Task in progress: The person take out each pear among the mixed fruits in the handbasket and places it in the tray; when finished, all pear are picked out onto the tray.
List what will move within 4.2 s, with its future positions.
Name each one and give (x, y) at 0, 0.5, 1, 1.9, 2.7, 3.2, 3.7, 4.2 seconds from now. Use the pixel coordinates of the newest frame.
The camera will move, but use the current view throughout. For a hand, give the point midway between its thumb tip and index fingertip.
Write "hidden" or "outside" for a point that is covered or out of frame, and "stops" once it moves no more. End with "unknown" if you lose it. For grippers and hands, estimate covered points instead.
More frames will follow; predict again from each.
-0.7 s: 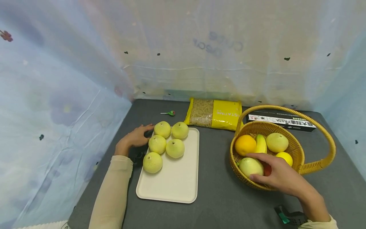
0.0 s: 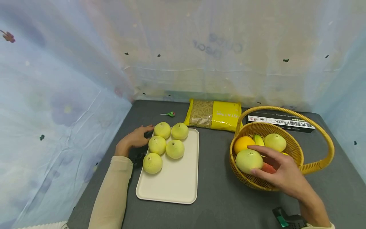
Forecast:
round yellow-green pear: (249, 162) (224, 164) (199, 164) (174, 166) (172, 163) stops
right hand: (248, 160) (221, 163) (196, 164) (169, 167) (169, 165) (199, 155) (253, 133) (268, 136)

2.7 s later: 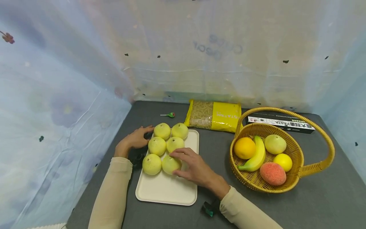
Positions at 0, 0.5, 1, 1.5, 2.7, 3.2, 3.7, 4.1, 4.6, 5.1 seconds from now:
round yellow-green pear: (275, 144) (275, 144) (275, 144) (274, 144) (265, 138) (249, 146) (211, 164) (181, 180) (160, 188) (157, 188)
right hand: (169, 166) (199, 156) (253, 134) (268, 137) (262, 136) (246, 145) (207, 165) (177, 181) (156, 191) (151, 192)

